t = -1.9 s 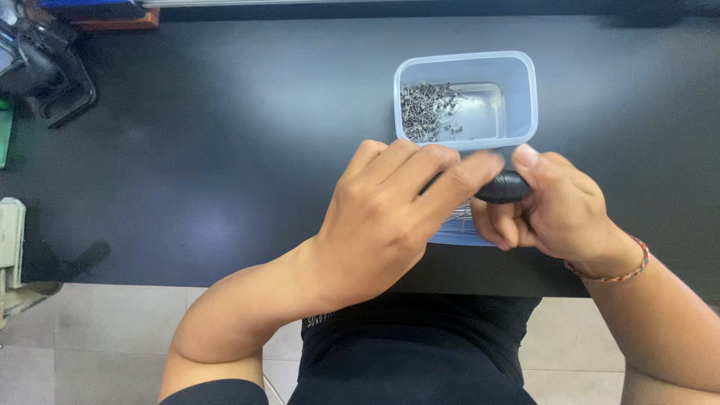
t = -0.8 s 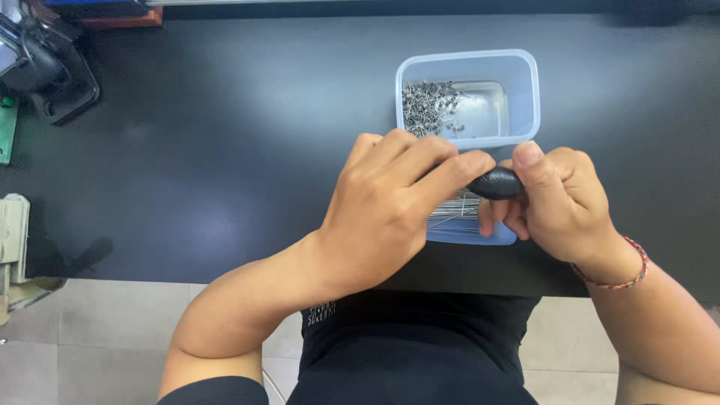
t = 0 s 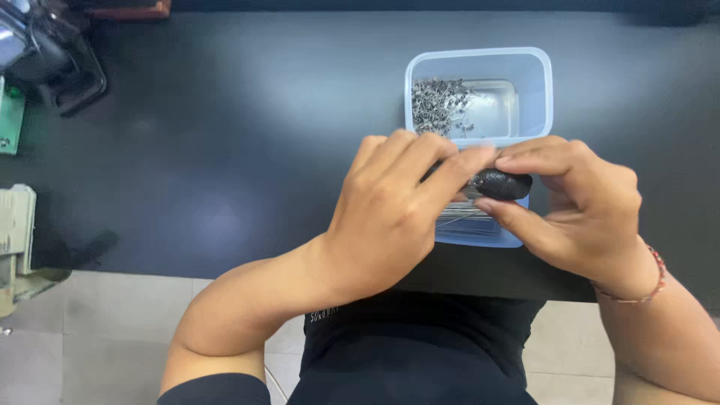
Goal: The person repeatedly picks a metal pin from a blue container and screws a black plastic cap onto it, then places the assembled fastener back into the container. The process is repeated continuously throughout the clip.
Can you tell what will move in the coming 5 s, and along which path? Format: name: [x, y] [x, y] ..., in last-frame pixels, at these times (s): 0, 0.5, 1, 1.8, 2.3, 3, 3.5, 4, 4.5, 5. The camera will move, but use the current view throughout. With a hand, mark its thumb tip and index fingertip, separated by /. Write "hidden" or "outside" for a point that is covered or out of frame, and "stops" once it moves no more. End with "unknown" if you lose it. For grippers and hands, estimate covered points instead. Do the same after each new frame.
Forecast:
black handle tool with metal rod: [432, 172] [382, 112] [404, 124] [452, 214] [442, 168] [446, 176] [434, 174] [441, 178] [436, 177] [449, 178]
black oval cap with metal socket: [502, 185] [546, 165] hidden hidden [517, 177] [487, 175] [506, 180] [509, 188] [505, 187] [511, 195]
thin metal pin: hidden hidden hidden [494, 197] [451, 159] [459, 173] [466, 196] [473, 221] [469, 210] [477, 202]
left hand: [450, 165]/[486, 151] [371, 121]/[399, 74] [398, 138]/[429, 95] [466, 244]/[481, 214] [438, 168]/[451, 156] [437, 174]/[457, 161] [427, 164]/[488, 161] [428, 164]/[496, 164] [437, 167]/[491, 167] [423, 180]/[507, 152]
right hand: [481, 201]/[509, 165] [509, 167]/[519, 160] [503, 210]/[495, 225] [492, 188]/[499, 196] [503, 197]/[517, 181] [502, 186]/[502, 169] [525, 142]/[526, 234] [528, 144]/[516, 238] [528, 148]/[503, 237] [538, 153]/[518, 245]

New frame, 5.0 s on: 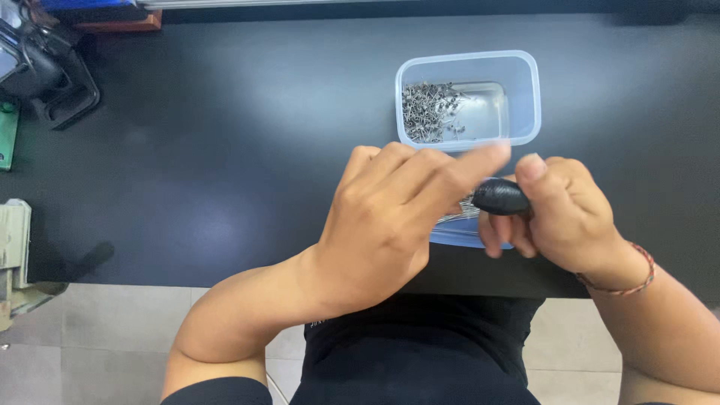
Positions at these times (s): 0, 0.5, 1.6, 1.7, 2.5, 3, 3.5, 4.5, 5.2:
black handle tool with metal rod: [439, 182] [453, 183] [413, 191] [429, 215] [435, 175] [438, 177] [427, 179] [423, 178] [446, 191]
black oval cap with metal socket: [502, 197] [494, 185] [563, 216] [557, 210] [526, 178] [478, 174] [481, 184] [482, 171] [489, 188]
thin metal pin: [468, 205] [464, 182] hidden hidden hidden hidden hidden hidden hidden
thin metal pin: hidden hidden hidden [475, 228] [445, 136] [449, 170] [449, 182] [449, 176] [466, 213]
left hand: [415, 184]/[496, 155] [434, 159]/[481, 121] [424, 216]/[444, 187] [442, 240]/[458, 210] [427, 176]/[442, 164] [423, 172]/[446, 160] [428, 190]/[438, 156] [411, 184]/[424, 167] [436, 173]/[477, 151]
right hand: [527, 155]/[510, 246] [474, 204]/[491, 165] [506, 204]/[500, 204] [510, 205]/[484, 221] [531, 198]/[517, 183] [487, 188]/[488, 166] [490, 200]/[478, 173] [485, 184]/[490, 144] [515, 158]/[491, 228]

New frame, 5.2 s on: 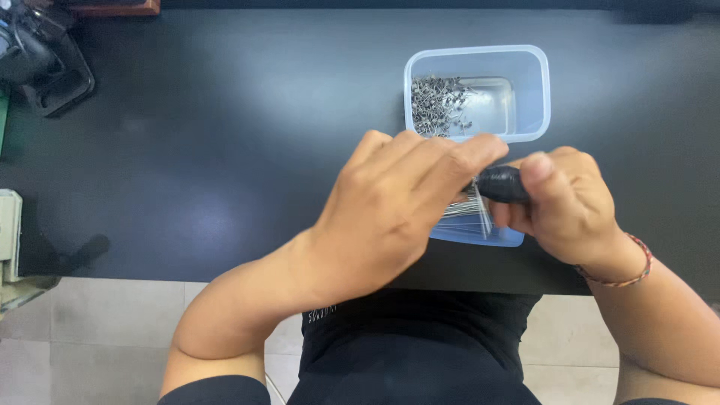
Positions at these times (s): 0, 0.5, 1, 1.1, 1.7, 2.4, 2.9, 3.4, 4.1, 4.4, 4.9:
black handle tool with metal rod: [464, 187] [458, 178] [458, 179] [430, 168] [432, 166] [388, 105] [429, 150] [451, 205] [462, 201] [445, 153] [451, 162]
black oval cap with metal socket: [502, 185] [500, 180] [502, 181] [498, 180] [498, 180] [552, 161] hidden hidden [568, 163] [530, 168] [491, 160]
thin metal pin: [480, 209] [471, 205] [470, 196] [470, 196] [469, 188] hidden hidden hidden hidden hidden hidden
thin metal pin: hidden hidden hidden hidden hidden hidden hidden [490, 209] [503, 160] [455, 121] [463, 156]
left hand: [453, 168]/[497, 146] [440, 159]/[493, 116] [449, 161]/[498, 121] [434, 163]/[482, 158] [437, 160]/[480, 157] [360, 98]/[401, 76] [422, 159]/[459, 129] [474, 242]/[486, 203] [478, 222]/[501, 196] [440, 156]/[456, 141] [448, 164]/[466, 144]
right hand: [531, 154]/[501, 225] [534, 149]/[499, 228] [536, 153]/[498, 223] [527, 152]/[503, 195] [536, 159]/[493, 152] [516, 166]/[518, 163] [486, 206]/[512, 217] [519, 178]/[507, 185] [513, 160]/[490, 171] [512, 182]/[524, 175] [506, 170]/[502, 153]

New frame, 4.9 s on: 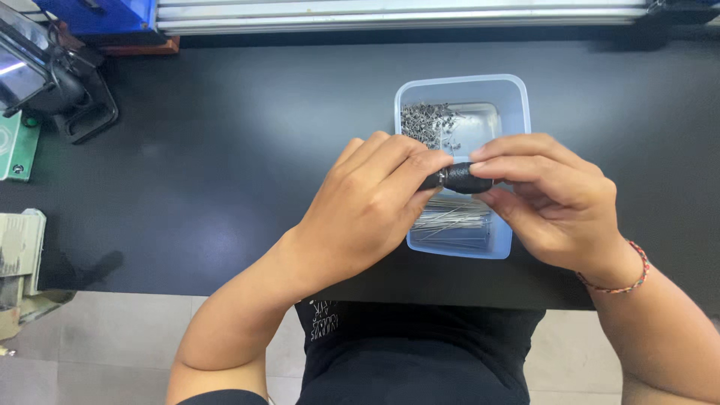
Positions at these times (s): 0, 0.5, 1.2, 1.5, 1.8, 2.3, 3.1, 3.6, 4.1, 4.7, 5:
black handle tool with metal rod: [431, 180] [442, 193] [414, 182] [437, 187] [411, 181] [414, 183] [381, 129] [406, 166] [424, 216] [427, 185] [425, 182]
black oval cap with metal socket: [468, 178] [480, 190] [480, 191] [484, 185] [474, 187] [479, 192] hidden hidden hidden [508, 196] [483, 180]
thin metal pin: [442, 174] [455, 189] [447, 220] [453, 183] [451, 193] [450, 203] hidden hidden hidden hidden hidden
thin metal pin: hidden hidden hidden hidden hidden hidden hidden hidden [456, 218] [437, 162] [431, 158]
left hand: [429, 182]/[441, 164] [445, 186]/[463, 168] [403, 178]/[461, 171] [436, 177]/[455, 148] [411, 179]/[447, 167] [408, 176]/[454, 171] [381, 139]/[394, 88] [402, 177]/[431, 142] [441, 246]/[450, 214] [423, 188]/[437, 176] [423, 182]/[433, 169]
right hand: [482, 187]/[477, 172] [500, 171]/[486, 227] [502, 155]/[487, 236] [486, 194]/[485, 187] [496, 181]/[485, 158] [509, 169]/[465, 181] [448, 230]/[461, 218] [463, 214]/[469, 214] [475, 198]/[465, 207] [509, 206]/[495, 198] [487, 193]/[490, 172]

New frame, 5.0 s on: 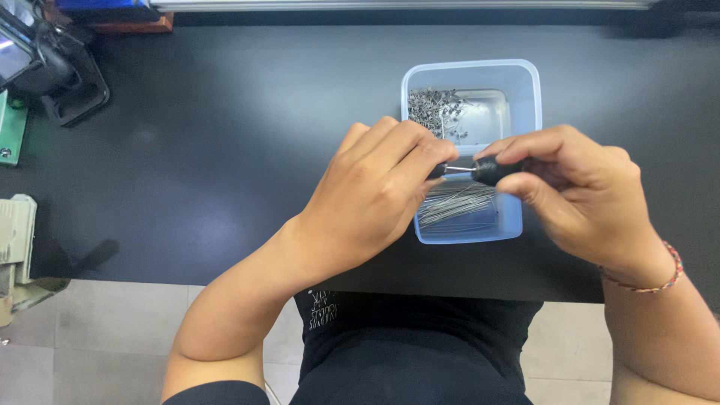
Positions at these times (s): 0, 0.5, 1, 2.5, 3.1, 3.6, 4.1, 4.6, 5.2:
black handle tool with metal rod: [436, 171] [440, 179] [422, 170] [429, 171] [401, 121] [383, 114] [432, 200] [446, 207] [441, 173]
black oval cap with metal socket: [496, 170] [481, 178] [485, 176] [494, 181] [528, 157] [555, 182] [586, 212] [553, 200] [521, 189]
thin metal pin: [443, 146] [454, 177] [463, 204] [464, 193] hidden hidden hidden hidden hidden
thin metal pin: hidden hidden hidden hidden hidden hidden hidden [484, 194] [455, 150]
left hand: [434, 171]/[446, 158] [437, 183]/[453, 164] [424, 161]/[463, 155] [419, 168]/[477, 160] [398, 133]/[427, 70] [383, 124]/[413, 118] [443, 217]/[462, 196] [461, 233]/[479, 211] [444, 184]/[457, 162]
right hand: [501, 184]/[504, 162] [515, 196]/[479, 183] [513, 164]/[484, 151] [523, 147]/[495, 223] [505, 160]/[537, 150] [463, 208]/[487, 211] [533, 190]/[529, 206] [489, 193]/[488, 199] [524, 207]/[512, 194]

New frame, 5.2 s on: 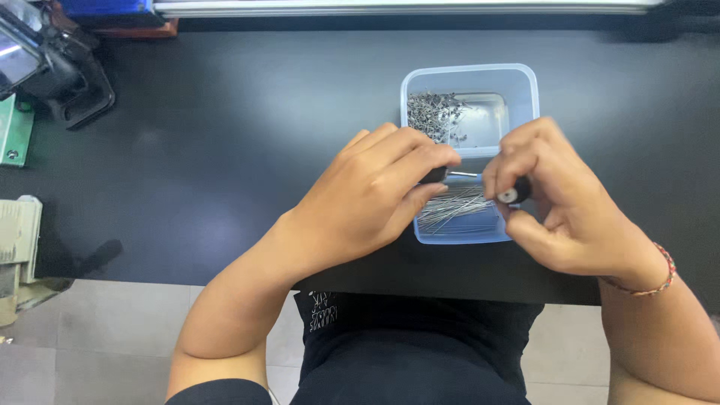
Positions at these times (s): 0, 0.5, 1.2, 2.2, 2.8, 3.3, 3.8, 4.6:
black handle tool with metal rod: [435, 174] [435, 172] [454, 187] [444, 179] [448, 184] [452, 184] [395, 116] [426, 166]
black oval cap with metal socket: [514, 190] [487, 171] [491, 184] [487, 180] [492, 185] [490, 180] hidden hidden
thin metal pin: [449, 152] [446, 164] [467, 185] [460, 179] [462, 189] [462, 182] hidden hidden
left hand: [439, 186]/[450, 164] [438, 173]/[446, 160] [463, 190]/[468, 167] [438, 162]/[470, 120] [453, 171]/[479, 137] [448, 162]/[488, 131] [392, 126]/[412, 82] [411, 176]/[454, 141]
right hand: [518, 208]/[506, 196] [485, 194]/[494, 169] [513, 175]/[517, 233] [504, 168]/[493, 200] [514, 149]/[501, 228] [471, 201]/[490, 159] [461, 219]/[491, 222] [490, 203]/[487, 224]

